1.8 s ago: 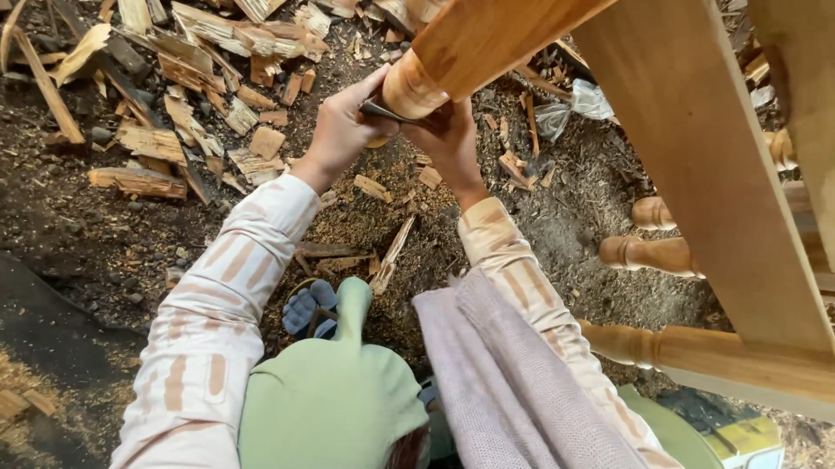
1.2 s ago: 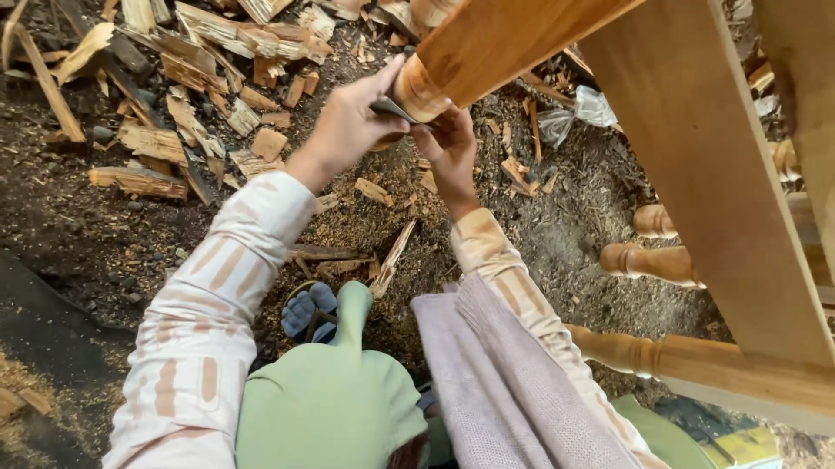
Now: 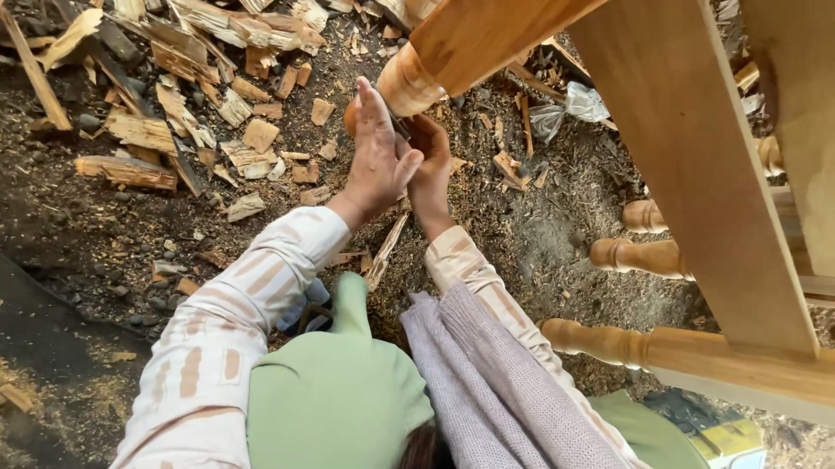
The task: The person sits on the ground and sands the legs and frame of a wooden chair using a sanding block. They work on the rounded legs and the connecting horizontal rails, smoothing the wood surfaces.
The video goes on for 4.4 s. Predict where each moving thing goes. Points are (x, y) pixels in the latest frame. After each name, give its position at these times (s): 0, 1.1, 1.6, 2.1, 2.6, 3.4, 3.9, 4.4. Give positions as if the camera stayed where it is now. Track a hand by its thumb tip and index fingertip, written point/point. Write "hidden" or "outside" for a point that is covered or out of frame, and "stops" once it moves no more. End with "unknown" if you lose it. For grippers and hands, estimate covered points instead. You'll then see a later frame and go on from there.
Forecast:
dark sanding block: (395, 124) hidden (424, 128) (394, 184) (424, 129) (426, 126) (424, 113) (412, 113)
left hand: (415, 145)/(370, 93) (434, 136)/(382, 78) (445, 136)/(396, 94) (401, 182)/(398, 164) (416, 136)/(408, 71) (447, 74)/(473, 26) outside/(549, 461) outside
right hand: (395, 141)/(414, 121) (428, 181)/(432, 164) (443, 181)/(445, 167) (412, 176)/(403, 155) (411, 133)/(420, 128) (419, 120)/(423, 123) (437, 93)/(422, 109) (427, 90)/(418, 77)

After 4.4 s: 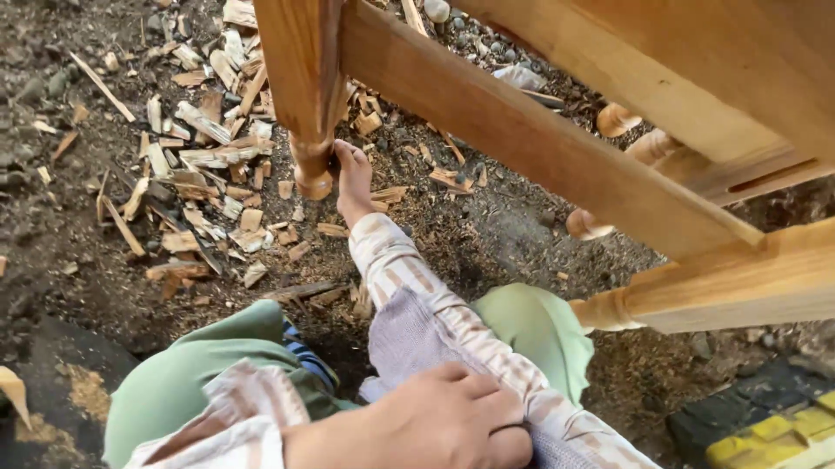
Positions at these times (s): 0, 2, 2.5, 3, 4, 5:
dark sanding block: (334, 164) (373, 32) (358, 77) (357, 65) (350, 155) (344, 157)
left hand: (517, 458)/(504, 444) outside outside outside unknown
right hand: (336, 144)/(330, 138) (387, 21)/outside (372, 63)/(363, 47) (377, 53)/(378, 31) (359, 141)/(354, 145) (353, 142)/(350, 141)

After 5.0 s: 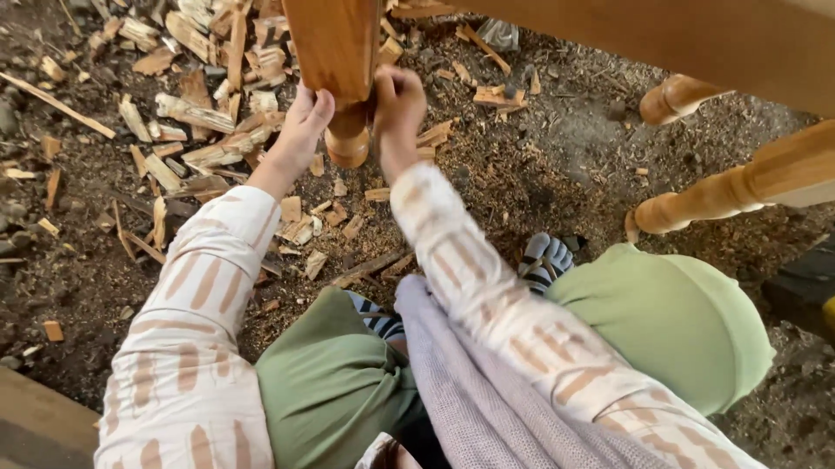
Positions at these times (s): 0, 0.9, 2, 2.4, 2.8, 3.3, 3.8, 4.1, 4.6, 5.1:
dark sanding block: (373, 99) hidden (374, 124) (364, 111) (365, 119) (365, 131) hidden hidden hidden hidden
left hand: (327, 90)/(327, 58) (370, 135)/(347, 90) (345, 125)/(349, 115) (353, 152)/(342, 111) (357, 146)/(344, 103) (304, 71)/(336, 68) (306, 60)/(344, 67) (310, 55)/(346, 67) (314, 58)/(346, 76) (304, 57)/(336, 52)
right hand: (380, 77)/(375, 77) (368, 83)/(365, 84) (371, 93)/(363, 106) (381, 92)/(370, 101) (367, 72)/(360, 84) (330, 137)/(359, 84) (331, 126)/(322, 91) (341, 128)/(332, 86) (352, 127)/(361, 90) (329, 127)/(328, 83)

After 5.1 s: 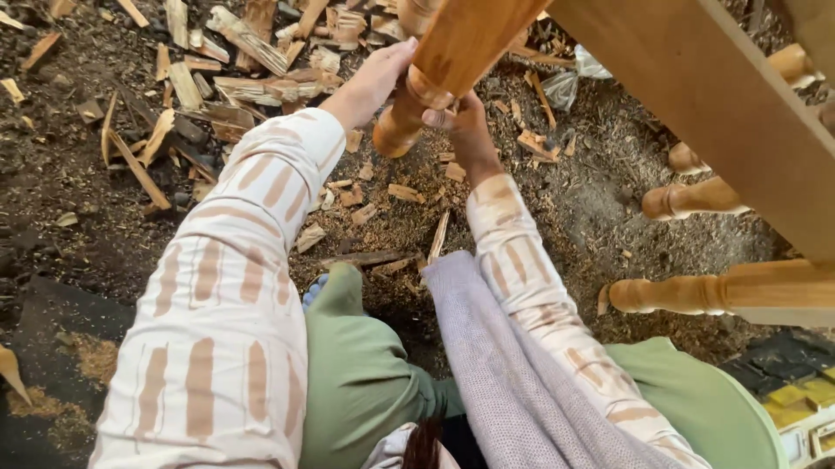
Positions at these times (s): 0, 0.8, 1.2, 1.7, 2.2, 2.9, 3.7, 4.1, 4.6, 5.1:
dark sanding block: hidden (396, 77) (395, 77) (393, 76) (391, 74) (405, 90) (402, 103) hidden hidden hidden
left hand: (418, 40)/(440, 48) (414, 58)/(438, 56) (439, 11)/(466, 44) (393, 9)/(448, 72) (372, 11)/(449, 70) (412, 65)/(436, 78) (399, 98)/(407, 102) (422, 65)/(442, 95) (400, 56)/(443, 101) (397, 46)/(451, 91)
right hand: (421, 114)/(423, 73) outside (656, 5)/outside outside outside outside outside outside outside outside

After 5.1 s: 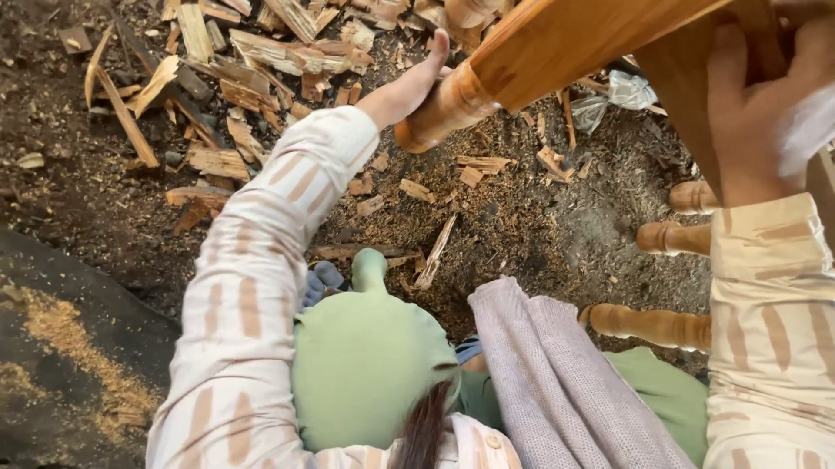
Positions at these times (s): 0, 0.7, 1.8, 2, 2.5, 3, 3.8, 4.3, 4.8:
dark sanding block: hidden hidden hidden hidden hidden (501, 144) (460, 136) (466, 137) (449, 144)
left hand: (439, 34)/(477, 91) (449, 36)/(466, 93) (480, 42)/(483, 81) (462, 50)/(466, 72) (478, 130)/(464, 80) (469, 140)/(469, 86) (453, 110)/(456, 76) (460, 108)/(464, 75) (444, 112)/(452, 81)
right hand: (731, 27)/(773, 34) (714, 25)/(758, 24) (723, 24)/(766, 39) (598, 117)/(614, 114) (478, 99)/(457, 92) (520, 131)/(502, 126) (493, 119)/(473, 117) (495, 111)/(476, 99) (477, 121)/(450, 114)

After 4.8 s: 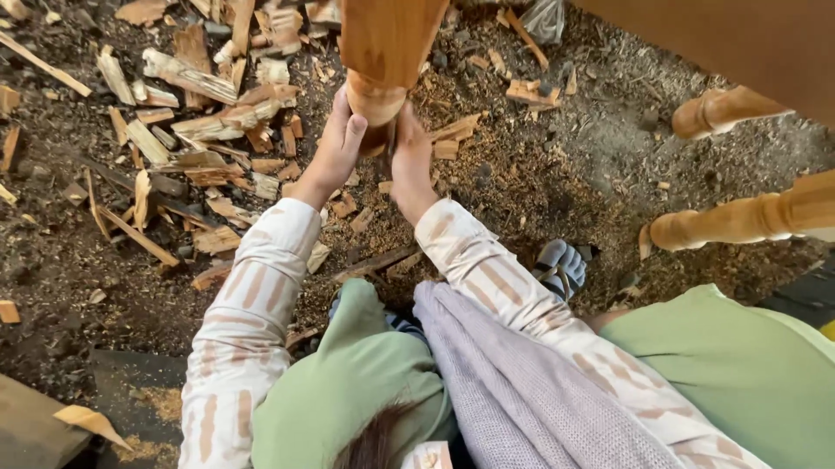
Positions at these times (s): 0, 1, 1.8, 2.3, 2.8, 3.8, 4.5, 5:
dark sanding block: (391, 138) (372, 118) (450, 109) (420, 115) (417, 105) (429, 80) (418, 76) (423, 51)
left hand: (361, 115)/(364, 75) (361, 125)/(352, 84) (408, 109)/(359, 48) (385, 138)/(373, 75) (380, 142)/(365, 84) (381, 131)/(359, 63) (360, 67)/(369, 44) (374, 72)/(350, 59)
right hand: (403, 103)/(381, 106) (356, 115)/(380, 109) (455, 95)/(456, 102) (409, 120)/(412, 108) (402, 111)/(418, 114) (420, 63)/(425, 67) (415, 48)/(409, 73) (414, 42)/(412, 46)

